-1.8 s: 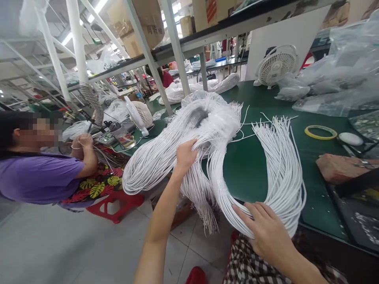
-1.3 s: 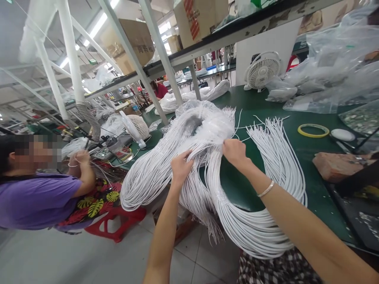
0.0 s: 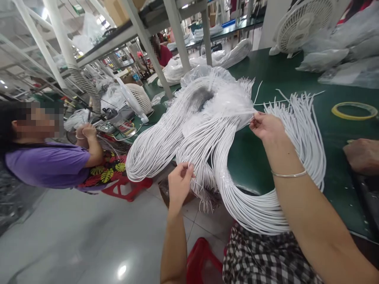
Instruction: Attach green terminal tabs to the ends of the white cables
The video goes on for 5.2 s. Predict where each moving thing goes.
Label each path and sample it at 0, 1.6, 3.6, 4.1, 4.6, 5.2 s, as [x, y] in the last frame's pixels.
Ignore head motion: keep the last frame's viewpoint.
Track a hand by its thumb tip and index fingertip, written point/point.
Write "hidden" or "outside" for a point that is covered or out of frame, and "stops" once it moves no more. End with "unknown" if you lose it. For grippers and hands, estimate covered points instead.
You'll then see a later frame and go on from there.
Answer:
white cable bundle with dark tips: [192, 158] [159, 151] [192, 103] [201, 79] [184, 82] [185, 70]
clear plastic wrap: [228, 105] [235, 99] [227, 105] [227, 105] [227, 105] [261, 80]
left hand: [194, 167]/[197, 170] [161, 159]/[160, 158] [214, 99]/[188, 102] [220, 108]/[195, 107] [185, 110]/[171, 112] [173, 104]/[166, 112]
right hand: [255, 108]/[252, 111] [253, 106]/[250, 108] [233, 54]/[229, 71] unknown

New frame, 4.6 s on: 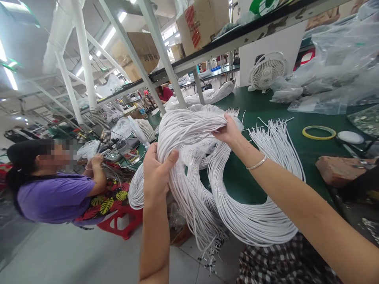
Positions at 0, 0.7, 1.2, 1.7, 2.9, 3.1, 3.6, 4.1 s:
white cable bundle with dark tips: [175, 138] [180, 131] [186, 132] [170, 148] [193, 187] [193, 188] [204, 171] [204, 171]
clear plastic wrap: [207, 144] [228, 122] [227, 122] [227, 122] [227, 122] [227, 122] [228, 122] [224, 122]
left hand: [178, 146]/[169, 146] [170, 143]/[166, 146] [172, 146]/[168, 147] [159, 151]/[161, 154] [198, 208]/[189, 202] [195, 206]/[183, 198] [233, 125]/[231, 122] [223, 136]/[219, 131]

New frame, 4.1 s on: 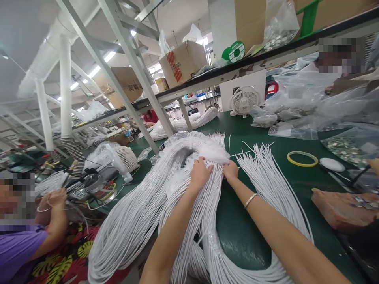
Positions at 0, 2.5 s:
white cable bundle with red-marked tips: [228, 268] outside
white cable bundle with dark tips: [181, 225] [179, 240]
left hand: [210, 165]/[206, 159] [207, 182]/[200, 160]
right hand: [221, 159]/[225, 156] [203, 251]/[212, 207]

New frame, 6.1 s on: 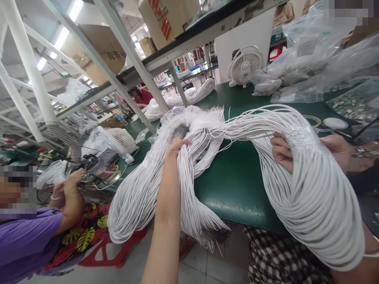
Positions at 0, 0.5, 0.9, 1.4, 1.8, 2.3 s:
white cable bundle with red-marked tips: [311, 174] [250, 243] [260, 243] [240, 242] outside [278, 259]
white cable bundle with dark tips: [187, 181] [187, 185] [175, 195] stops
left hand: [189, 135]/[190, 135] [192, 139]/[190, 135] [189, 196]/[181, 181] [211, 218]/[224, 210] [200, 260]/[207, 250] [220, 243]/[202, 221]
right hand: [311, 134]/[297, 128] [221, 212]/[211, 182] [224, 198]/[216, 172] [321, 240]/[305, 221] [271, 141]/[253, 148] [269, 221]/[259, 207]

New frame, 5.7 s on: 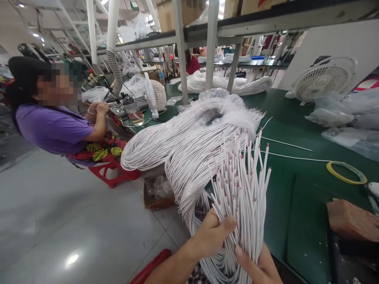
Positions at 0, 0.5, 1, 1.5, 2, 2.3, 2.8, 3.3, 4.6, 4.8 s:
white cable bundle with red-marked tips: [237, 241] [233, 246] [232, 247] [232, 249] [231, 249] [233, 247] [232, 236] [227, 232] [207, 217] [206, 217]
left hand: [236, 214]/[236, 196] [235, 212]/[236, 197] [244, 223]/[245, 205] [250, 244]/[246, 208] [239, 227]/[240, 201] [233, 221]/[238, 206] [236, 228]/[233, 213] [228, 233]/[228, 215] [214, 229]/[211, 197] [214, 231]/[213, 202]
right hand: [238, 239]/[231, 222] [236, 237]/[231, 215] [232, 241]/[226, 219] [231, 239]/[225, 213] [233, 237]/[228, 213] [234, 236]/[228, 212] [227, 253]/[223, 217] [231, 250]/[228, 222] [218, 237]/[216, 210] [216, 238]/[215, 211]

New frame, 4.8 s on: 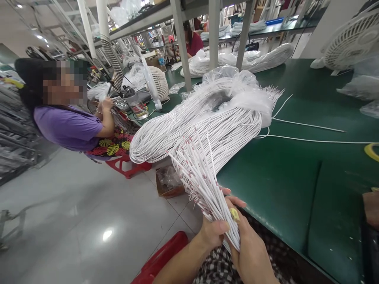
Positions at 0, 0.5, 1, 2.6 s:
white cable bundle with red-marked tips: [216, 209] [218, 215] [219, 218] [318, 264]
left hand: [225, 225]/[224, 194] [232, 239]/[230, 207] [234, 254]/[224, 219] outside/[266, 212]
right hand: [228, 229]/[226, 203] [229, 235]/[230, 208] [231, 236]/[229, 213] [312, 212]/[313, 198]

